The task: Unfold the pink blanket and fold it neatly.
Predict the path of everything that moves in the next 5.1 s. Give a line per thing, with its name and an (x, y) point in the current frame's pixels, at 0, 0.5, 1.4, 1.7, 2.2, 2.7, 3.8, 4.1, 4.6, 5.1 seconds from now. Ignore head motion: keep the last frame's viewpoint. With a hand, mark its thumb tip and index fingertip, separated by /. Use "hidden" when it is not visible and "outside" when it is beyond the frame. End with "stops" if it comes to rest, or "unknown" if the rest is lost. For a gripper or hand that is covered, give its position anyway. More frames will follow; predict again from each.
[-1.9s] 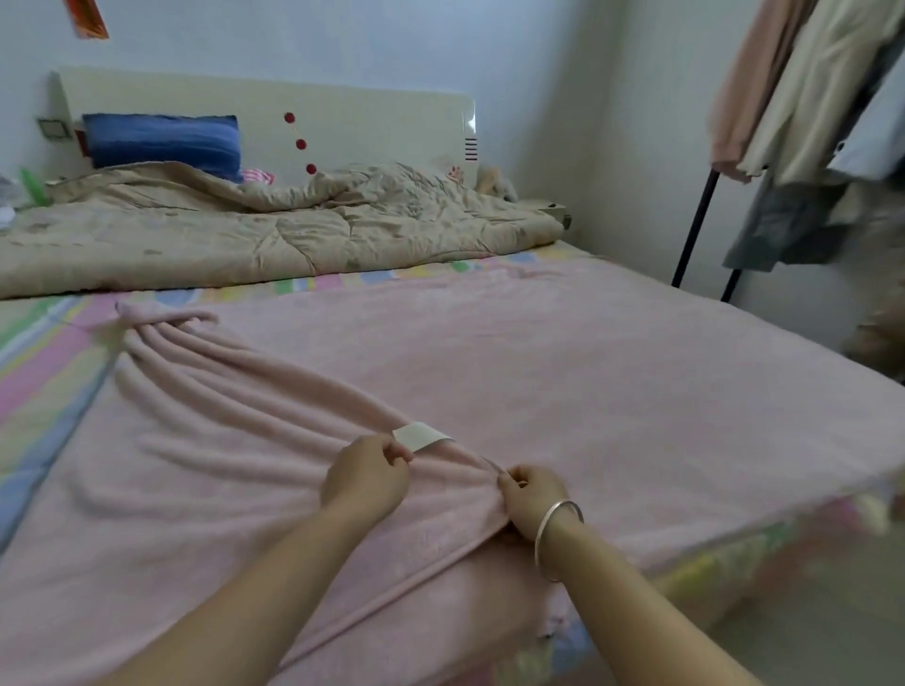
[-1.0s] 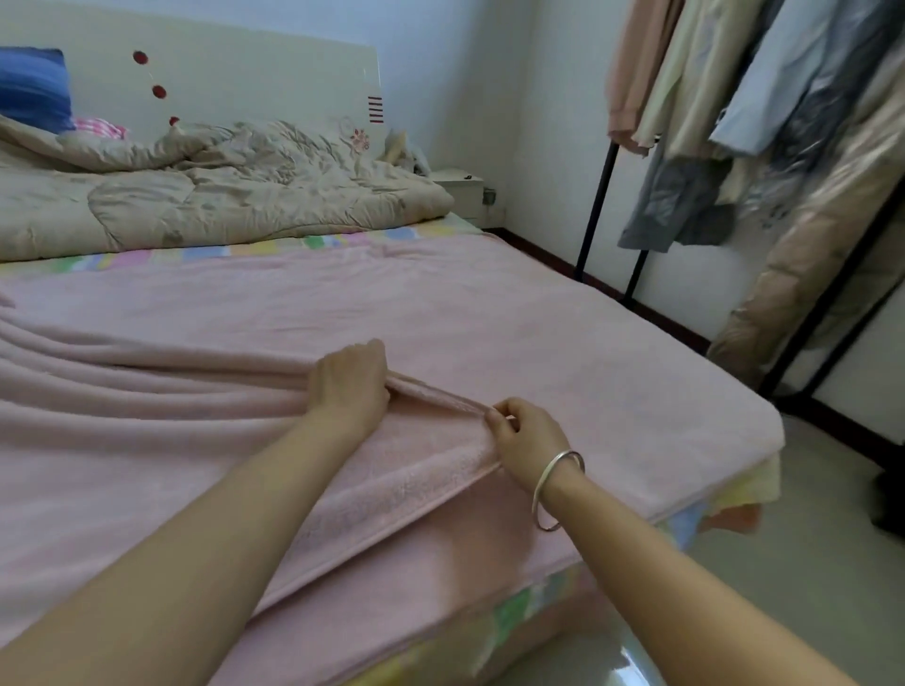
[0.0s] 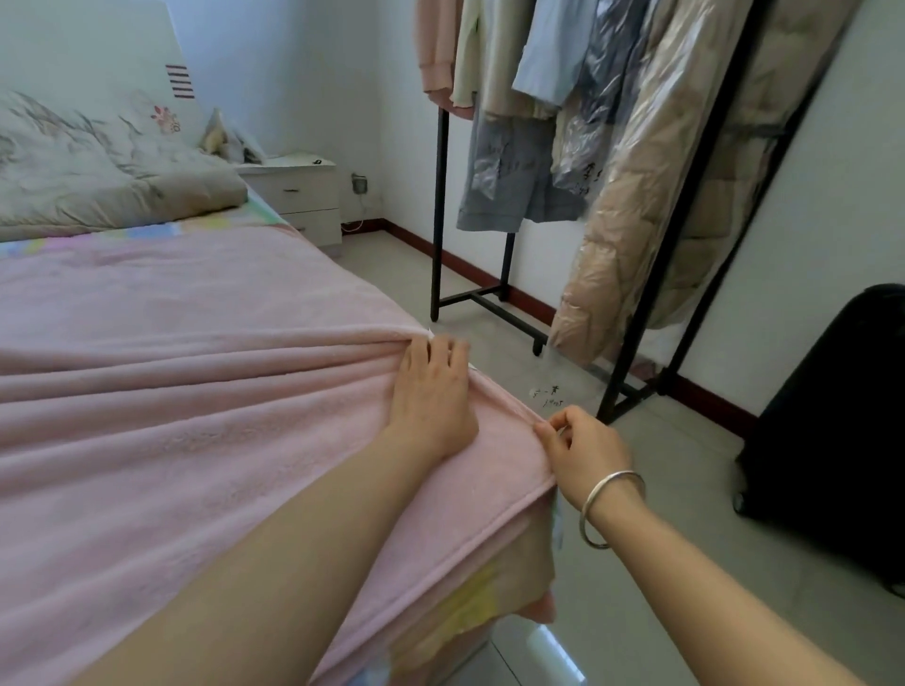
pink fleece blanket: (198, 410) (192, 411) (219, 338) (221, 337) (269, 346) (209, 392) outside outside outside outside
left hand: (457, 394)/(463, 345) (458, 403)/(467, 349) (340, 362)/(349, 373) (363, 312)/(375, 310) (420, 333)/(432, 327) (420, 433)/(428, 406) unknown
right hand: (537, 416)/(548, 435) (542, 439)/(550, 465) (542, 452)/(546, 475) (549, 449)/(553, 469) (558, 451)/(569, 473) (551, 491)/(575, 493) unknown

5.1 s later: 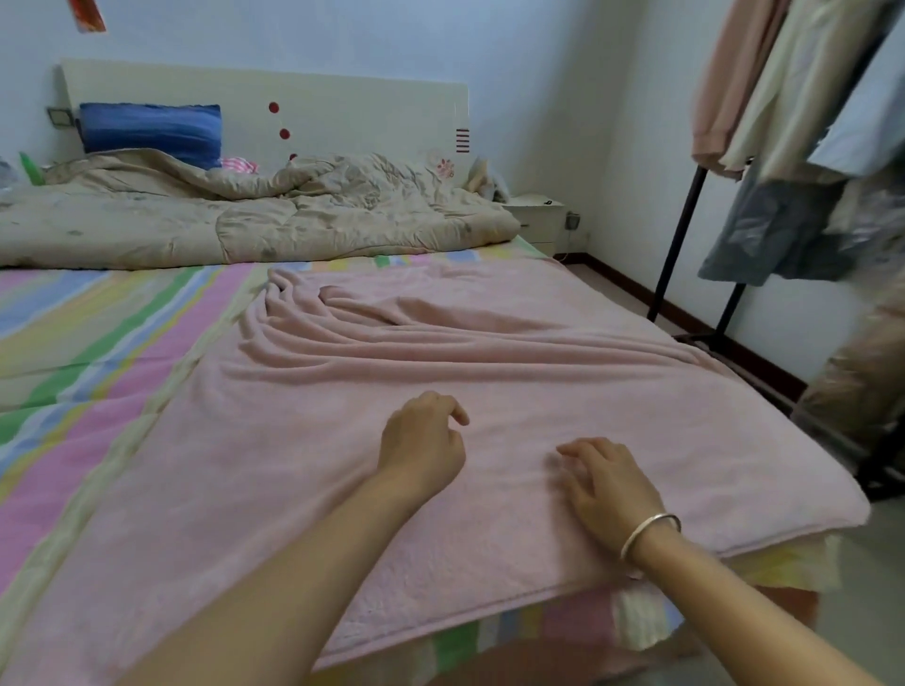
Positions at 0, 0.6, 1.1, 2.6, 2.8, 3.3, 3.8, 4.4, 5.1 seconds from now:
pink fleece blanket: (438, 417) (438, 417) (438, 417) (422, 355) (442, 328) (457, 336) (448, 335) (452, 345) (456, 358)
left hand: (442, 424)/(464, 416) (467, 364)/(474, 345) (501, 346)/(500, 322) (517, 283)/(492, 278) (552, 269)/(531, 261) (492, 265)/(488, 266) (469, 268)/(466, 270) (452, 266)/(448, 266) (584, 300)/(578, 296)
right hand: (563, 471)/(560, 449) (549, 352)/(543, 330) (548, 320)/(542, 309) (509, 237)/(504, 237) (554, 216)/(550, 224) (546, 257)/(542, 257) (534, 266)/(526, 264) (532, 261)/(541, 267) (592, 292)/(591, 302)

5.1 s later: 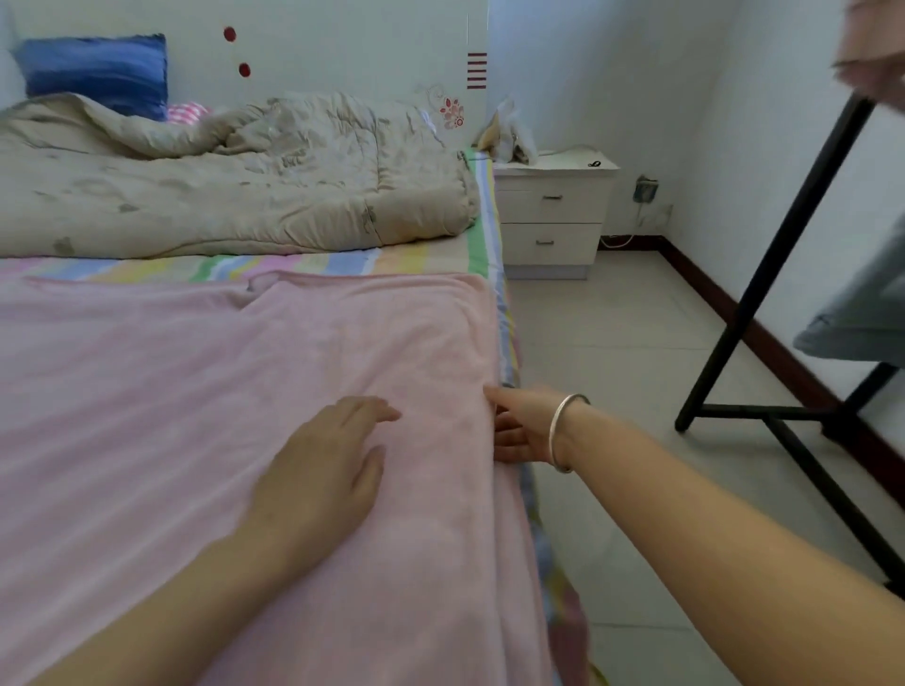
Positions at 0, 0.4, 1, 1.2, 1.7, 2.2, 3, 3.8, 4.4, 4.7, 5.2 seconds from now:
pink fleece blanket: (233, 467) (162, 550) (118, 657) (100, 672) (94, 581) (94, 581) (94, 581) (213, 421) (218, 436) (212, 458) (203, 437)
left hand: (377, 450)/(395, 423) outside/(402, 616) outside outside outside outside outside outside outside outside outside
right hand: (478, 391)/(479, 410) (504, 452)/(503, 484) outside outside outside outside outside outside/(36, 349) (15, 298)/(59, 313) (18, 300)/(41, 299) (45, 277)/(62, 289)

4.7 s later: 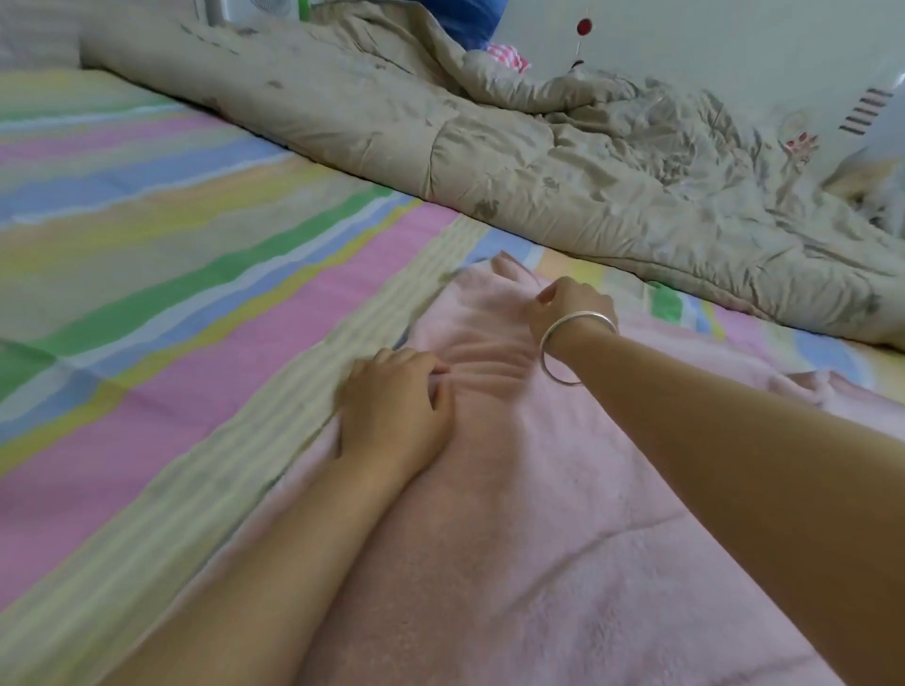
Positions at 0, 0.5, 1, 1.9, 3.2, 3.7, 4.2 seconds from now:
pink fleece blanket: (594, 523) (557, 477) (509, 442) (559, 474) (548, 500) (536, 552) (515, 612)
left hand: (442, 380)/(443, 370) (465, 302)/(449, 298) (452, 275)/(427, 282) (442, 269)/(423, 289) (508, 262)/(512, 261) (408, 321)/(443, 309) (261, 452)/(320, 436)
right hand: (547, 302)/(546, 300) (519, 261)/(516, 275) (488, 206)/(487, 217) (568, 296)/(595, 314) (586, 321)/(587, 318) (682, 380)/(672, 358) outside/(671, 638)

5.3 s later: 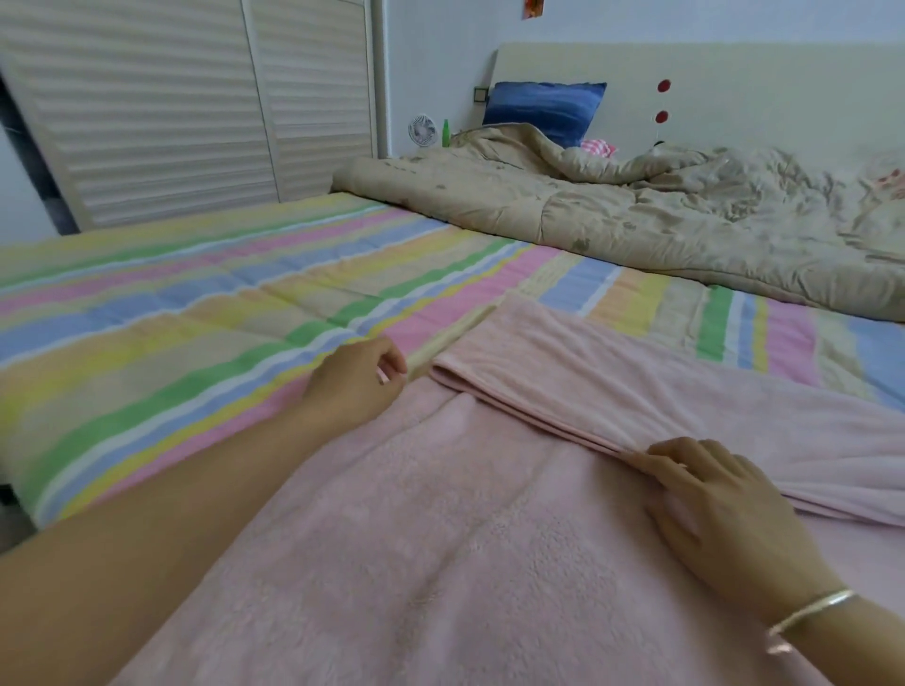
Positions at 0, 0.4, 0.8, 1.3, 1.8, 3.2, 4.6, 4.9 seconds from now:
pink fleece blanket: (544, 509) (556, 516) (565, 495) (620, 512) (553, 537) outside outside outside
left hand: (401, 376)/(401, 373) (424, 387)/(407, 394) (456, 369)/(466, 326) (432, 413)/(456, 396) (411, 372)/(430, 374) (858, 649)/(902, 637) outside outside
right hand: (658, 503)/(635, 462) (557, 489)/(530, 466) (585, 458)/(565, 422) (744, 533)/(716, 484) (765, 528)/(754, 531) outside outside outside

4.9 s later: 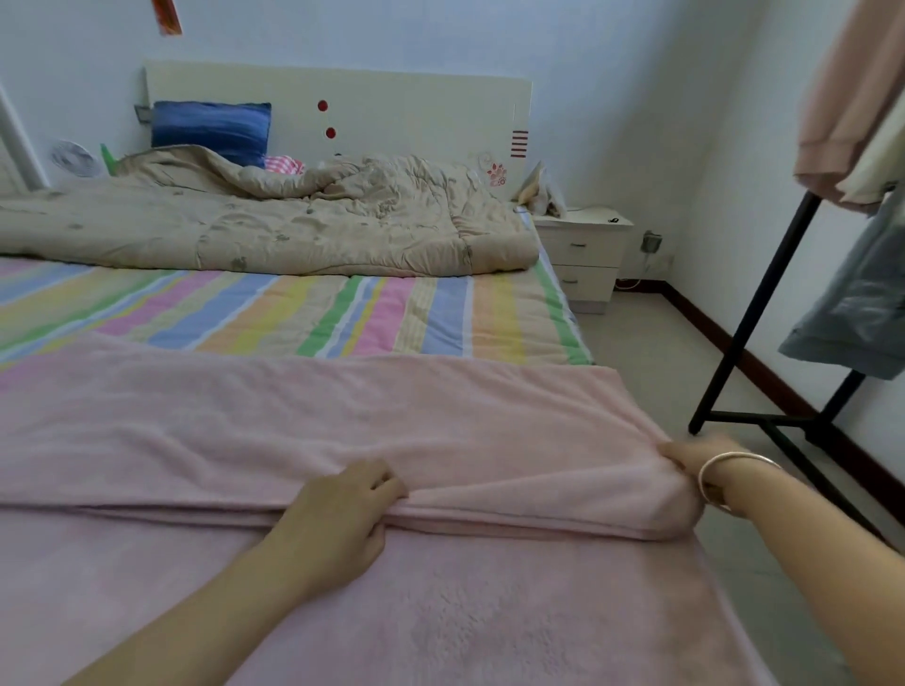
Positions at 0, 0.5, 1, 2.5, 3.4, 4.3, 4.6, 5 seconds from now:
pink fleece blanket: (368, 530) (319, 564) (355, 548) (340, 546) (189, 684) (260, 551) (295, 478) (311, 459)
left hand: (377, 529)/(396, 510) (310, 515)/(359, 449) (406, 498)/(408, 448) (429, 588)/(452, 509) outside outside (62, 391)/(89, 368) (176, 355)/(191, 347)
right hand: (657, 447)/(679, 462) (679, 467)/(680, 469) (659, 460)/(658, 472) (623, 479)/(670, 461) outside (465, 551)/(452, 513) (470, 386)/(471, 381) (457, 368)/(453, 371)

